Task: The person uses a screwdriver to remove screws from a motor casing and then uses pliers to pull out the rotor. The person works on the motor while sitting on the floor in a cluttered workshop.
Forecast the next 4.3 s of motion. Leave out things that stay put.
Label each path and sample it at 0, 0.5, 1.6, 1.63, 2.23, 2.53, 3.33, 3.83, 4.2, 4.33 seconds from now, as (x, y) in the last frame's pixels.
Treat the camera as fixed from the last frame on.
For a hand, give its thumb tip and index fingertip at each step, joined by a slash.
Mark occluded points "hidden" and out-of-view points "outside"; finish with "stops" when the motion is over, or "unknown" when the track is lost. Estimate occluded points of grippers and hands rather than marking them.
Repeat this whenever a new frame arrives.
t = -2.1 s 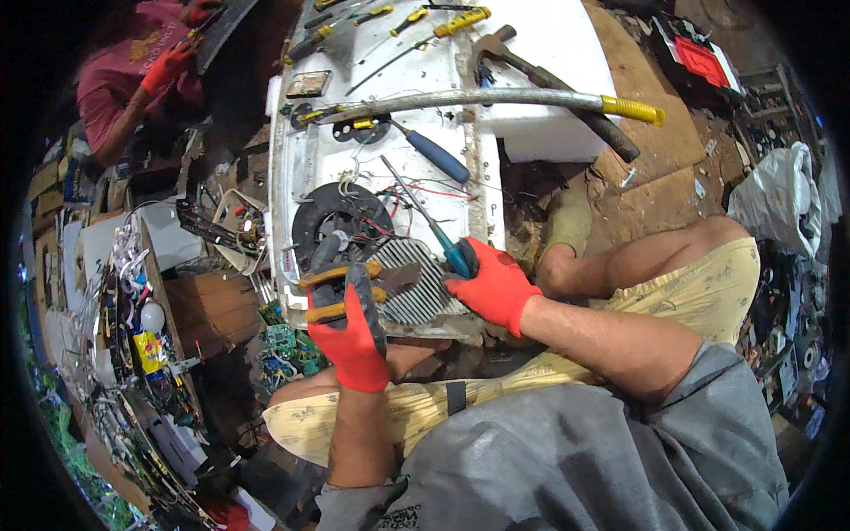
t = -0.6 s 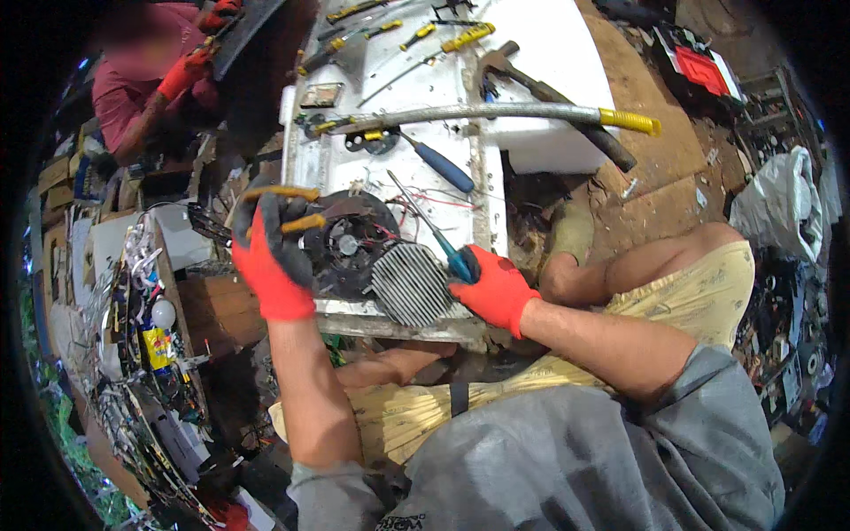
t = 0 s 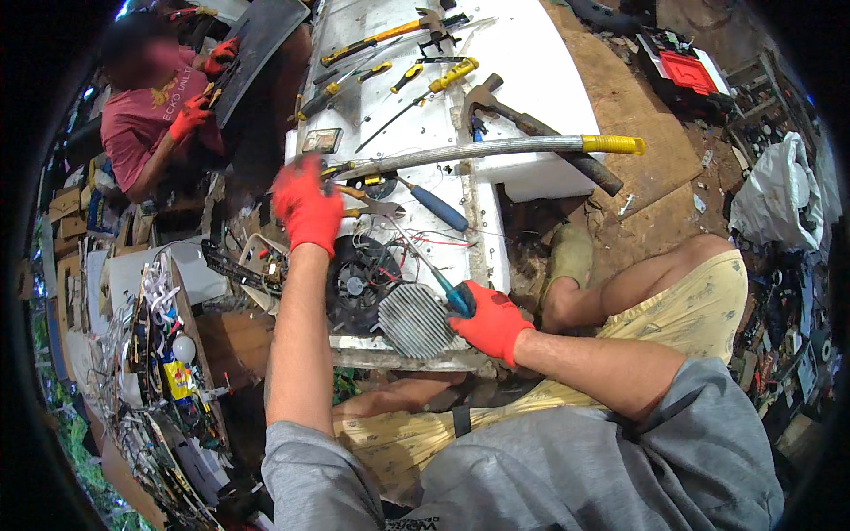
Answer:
teal-handled screwdriver: (434, 271) (451, 262) (441, 265) (441, 265) (438, 268) (437, 235) (427, 224) (430, 248) (423, 248) (421, 250)
blue-handled chisel: (432, 202) (432, 205) (290, 172) (289, 172) (328, 139) (331, 134) (297, 141) (321, 317) (339, 314) (343, 315)
braided metal hose with yellow end: (491, 147) (491, 147) (471, 148) (468, 146) (498, 146) (501, 147) (483, 155) stops
left hand: (334, 185)/(319, 153) (402, 194)/(434, 189) (310, 178)/(302, 164) (309, 176)/(302, 164) (332, 141)/(330, 134) (334, 137)/(349, 141) (309, 143)/(320, 144) (362, 314)/(356, 293) (380, 308)/(368, 289) (388, 310)/(370, 289)
right hand: (452, 320)/(463, 302) (455, 313)/(463, 298) (450, 313)/(460, 298) (450, 313)/(459, 299) (449, 312)/(459, 299) (444, 274)/(455, 264) (439, 255)/(454, 252) (451, 291)/(458, 279) stops

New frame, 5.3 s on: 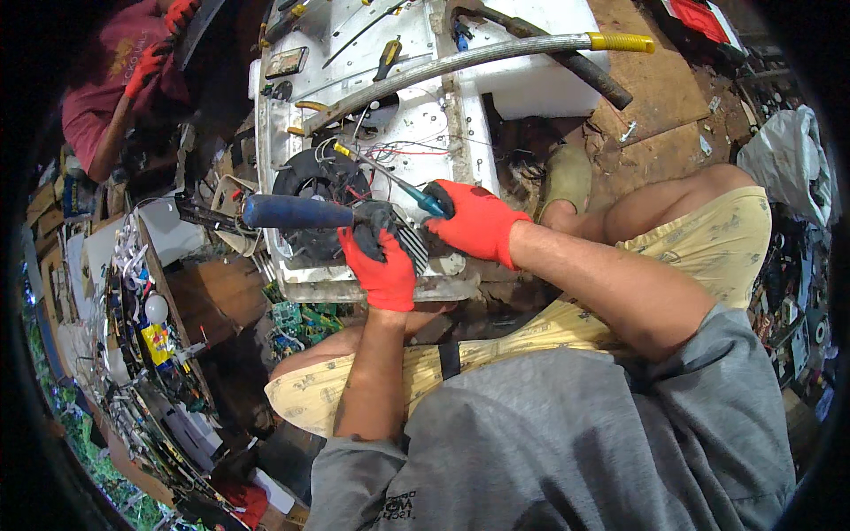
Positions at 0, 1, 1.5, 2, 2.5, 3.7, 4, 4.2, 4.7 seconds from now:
teal-handled screwdriver: (401, 183) (486, 186) (495, 189) (492, 194) stops
blue-handled chisel: (313, 214) (304, 241) (301, 212) (302, 208) (303, 206) (307, 199) stops
left hand: (377, 226)/(353, 215) (372, 236)/(364, 220) (372, 223)/(369, 216) (374, 221)/(371, 215) (374, 221)/(374, 217) (381, 221)/(365, 211) (383, 217)/(375, 208) (381, 215)/(383, 211) (378, 214)/(385, 212)
right hand: (432, 226)/(434, 202) (546, 175)/(527, 167) (551, 176)/(527, 167) (545, 180)/(523, 171) (535, 176)/(533, 179) (544, 182)/(529, 159) (536, 146)/(521, 148) (541, 151)/(527, 160) (553, 178)/(528, 156)

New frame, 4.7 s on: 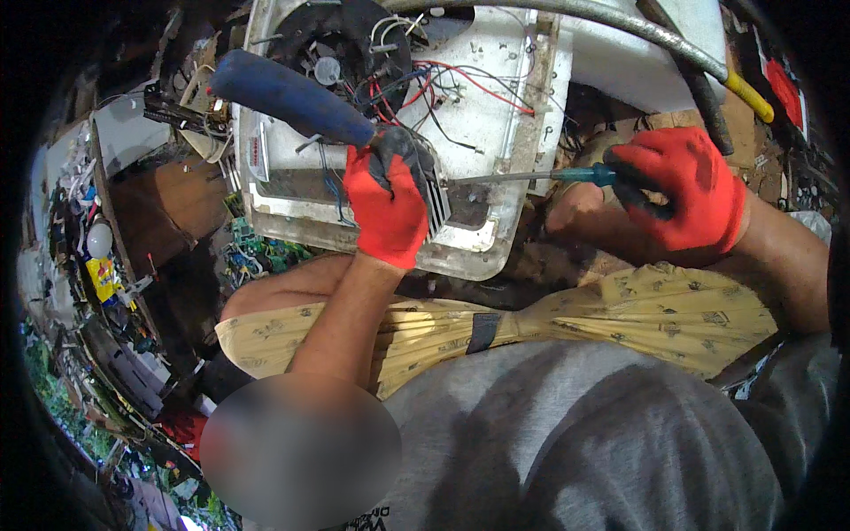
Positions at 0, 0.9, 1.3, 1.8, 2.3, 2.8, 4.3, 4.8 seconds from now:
teal-handled screwdriver: (552, 175) (544, 170) (540, 199) (538, 193) (537, 202) (538, 196) (539, 192) (539, 203)
blue-handled chisel: (307, 105) (360, 49) (370, 53) (366, 55) (365, 60) (359, 54) stops
left hand: (398, 152)/(406, 151) (400, 134)/(400, 119) (402, 139)/(407, 128) (397, 136)/(405, 131) (390, 135)/(391, 125) (389, 133)/(391, 120) (390, 133)/(395, 127) (390, 132)/(400, 127)
right hand: (635, 197)/(619, 159) (631, 169)/(620, 157) (625, 235)/(615, 218) (618, 208)/(614, 181) (616, 243)/(614, 204) (611, 220)/(598, 208) (592, 213)/(592, 178) (594, 227)/(586, 181)

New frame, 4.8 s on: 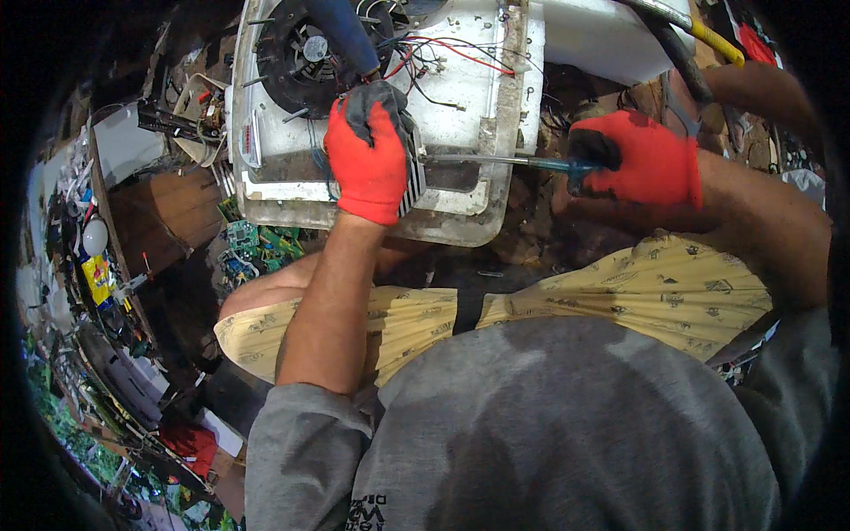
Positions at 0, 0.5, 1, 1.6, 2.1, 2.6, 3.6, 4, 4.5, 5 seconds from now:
teal-handled screwdriver: (529, 162) (531, 152) (529, 147) (532, 150) (527, 132) (531, 148) (614, 175) (624, 134) (545, 141) (529, 146)
blue-handled chisel: (348, 33) (351, 31) (353, 32) (354, 35) (350, 31) (359, 33) (363, 18) (344, 24) (336, 31) (339, 31)
left hand: (377, 104)/(386, 101) (375, 103)/(383, 99) (379, 102)/(387, 98) (380, 98)/(385, 97) (379, 102)/(383, 98) (382, 100)/(387, 95) (392, 93)/(388, 86) (375, 97)/(376, 92) (367, 102)/(374, 98) (368, 100)/(375, 96)
right hand: (587, 178)/(573, 138) (593, 165)/(573, 124) (587, 164)/(561, 121) (609, 163)/(597, 158) (589, 138)/(552, 110) (567, 158)/(550, 129) (606, 212)/(579, 187) (667, 213)/(657, 147) (643, 163)/(618, 138) (622, 151)/(596, 135)

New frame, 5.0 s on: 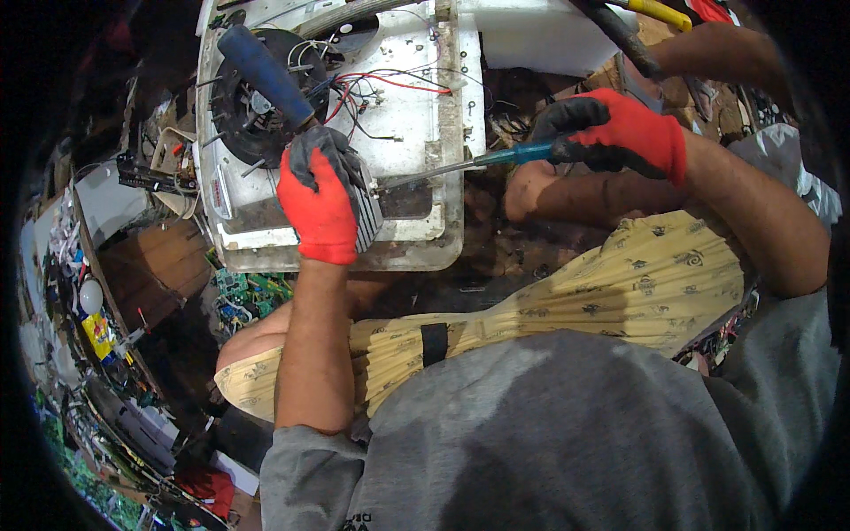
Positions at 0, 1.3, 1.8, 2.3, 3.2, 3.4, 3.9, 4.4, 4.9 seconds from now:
teal-handled screwdriver: (475, 162) (465, 133) (477, 156) (478, 157) (478, 150) (473, 149) (476, 150) (467, 136) (473, 149)
right hand: (571, 147)/(543, 136) (560, 63)/(548, 84) (579, 164)/(574, 145) (578, 145)/(580, 148) (570, 118)/(562, 133) (569, 106)/(565, 120) (573, 113)/(567, 120) (570, 71)/(569, 100) (562, 88)/(564, 112)

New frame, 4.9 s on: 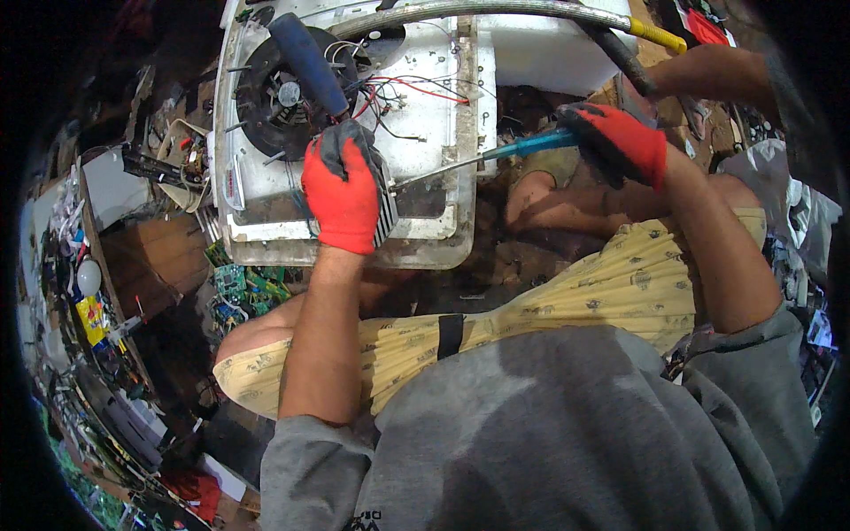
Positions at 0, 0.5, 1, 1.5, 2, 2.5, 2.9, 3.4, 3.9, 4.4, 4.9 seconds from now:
teal-handled screwdriver: (485, 155) (486, 149) (481, 144) (481, 148) (479, 139) (484, 154) (481, 151) (485, 157) (489, 171) (491, 169) (499, 165)
right hand: (569, 103)/(570, 126) (573, 121)/(571, 112) (566, 92)/(564, 116) (561, 98)/(556, 109) (554, 95)/(556, 107) (560, 127)/(566, 135) (557, 104)/(563, 130) (566, 129)/(561, 138) (551, 176)/(516, 135) (516, 180)/(500, 159) (499, 184)/(486, 150)

